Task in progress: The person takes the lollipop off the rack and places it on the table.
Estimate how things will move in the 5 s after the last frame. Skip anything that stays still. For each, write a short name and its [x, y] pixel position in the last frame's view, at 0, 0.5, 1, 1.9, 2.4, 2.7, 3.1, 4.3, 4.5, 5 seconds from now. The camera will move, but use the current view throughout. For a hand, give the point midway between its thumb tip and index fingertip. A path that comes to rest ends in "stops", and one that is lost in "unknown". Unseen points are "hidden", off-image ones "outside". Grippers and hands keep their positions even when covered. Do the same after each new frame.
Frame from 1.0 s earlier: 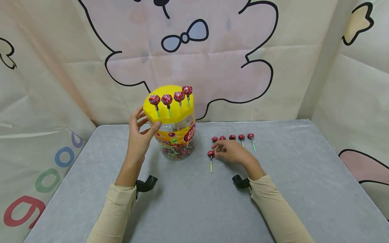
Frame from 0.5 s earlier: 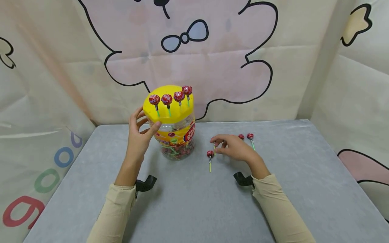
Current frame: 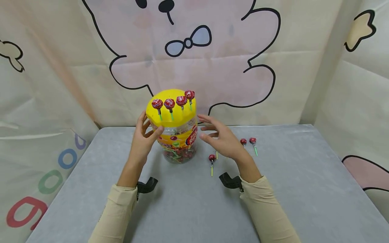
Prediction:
red lollipop with green stick: [190, 98] [190, 98] [190, 98] [195, 86] [206, 96] [212, 105] [216, 114] [229, 133] [229, 134] [227, 141]
right hand: [201, 126] [198, 126] [199, 119] [194, 84] [205, 93] [211, 103] [215, 113] [229, 131] [228, 134] [228, 139]

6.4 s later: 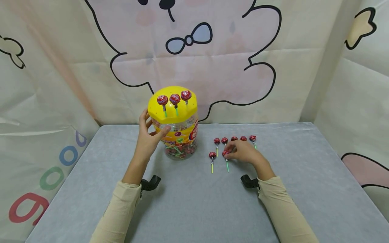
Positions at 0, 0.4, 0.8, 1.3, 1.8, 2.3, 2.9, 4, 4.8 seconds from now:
red lollipop with yellow stick: [186, 98] [186, 98] [186, 98] [186, 98] [186, 98] [186, 98] [186, 98] [201, 85] [224, 111]
right hand: [228, 155] [227, 155] [225, 148] [199, 125] [198, 125] [198, 124] [199, 121] [203, 84] [226, 110]

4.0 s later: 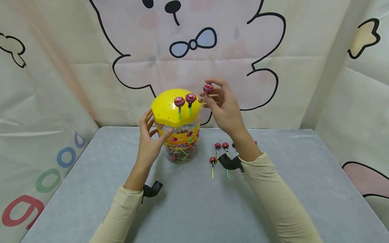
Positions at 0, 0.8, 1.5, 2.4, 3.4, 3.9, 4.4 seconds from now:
red lollipop with yellow stick: [207, 91] [229, 118] [239, 125] [238, 134] [241, 154] [238, 161] [239, 162]
right hand: [207, 89] [229, 115] [239, 123] [239, 134] [242, 152] [239, 159] [240, 160]

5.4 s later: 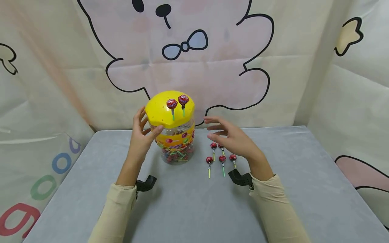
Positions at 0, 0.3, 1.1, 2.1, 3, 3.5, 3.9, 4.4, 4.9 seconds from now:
red lollipop with green stick: [184, 103] [184, 103] [184, 103] [184, 103] [191, 91] [204, 97] [225, 113] [243, 128] [252, 126]
right hand: [208, 129] [195, 128] [195, 124] [197, 122] [191, 88] [205, 94] [226, 111] [243, 125] [254, 124]

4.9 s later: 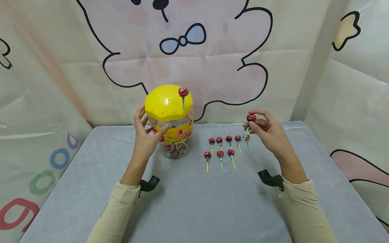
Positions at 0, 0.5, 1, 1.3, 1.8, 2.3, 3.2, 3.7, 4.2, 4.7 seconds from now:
red lollipop with green stick: [250, 121] [248, 123] [245, 132] [241, 142] [241, 152] stops
right hand: [252, 119] [251, 121] [246, 131] [242, 141] [242, 151] [240, 154] [241, 146] [200, 119] [195, 121] [193, 121]

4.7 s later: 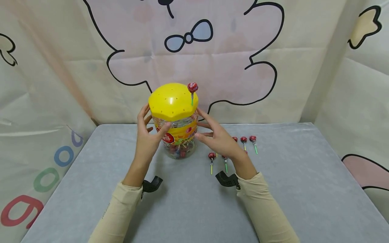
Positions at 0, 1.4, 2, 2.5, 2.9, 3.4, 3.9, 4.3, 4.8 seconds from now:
red lollipop with green stick: [193, 90] [193, 90] [198, 86] [211, 88] [233, 104] [242, 127] [256, 129] [256, 141] [257, 146]
right hand: [198, 121] [203, 95] [194, 83] [209, 85] [230, 101] [242, 122] [255, 128] [255, 139] [256, 145]

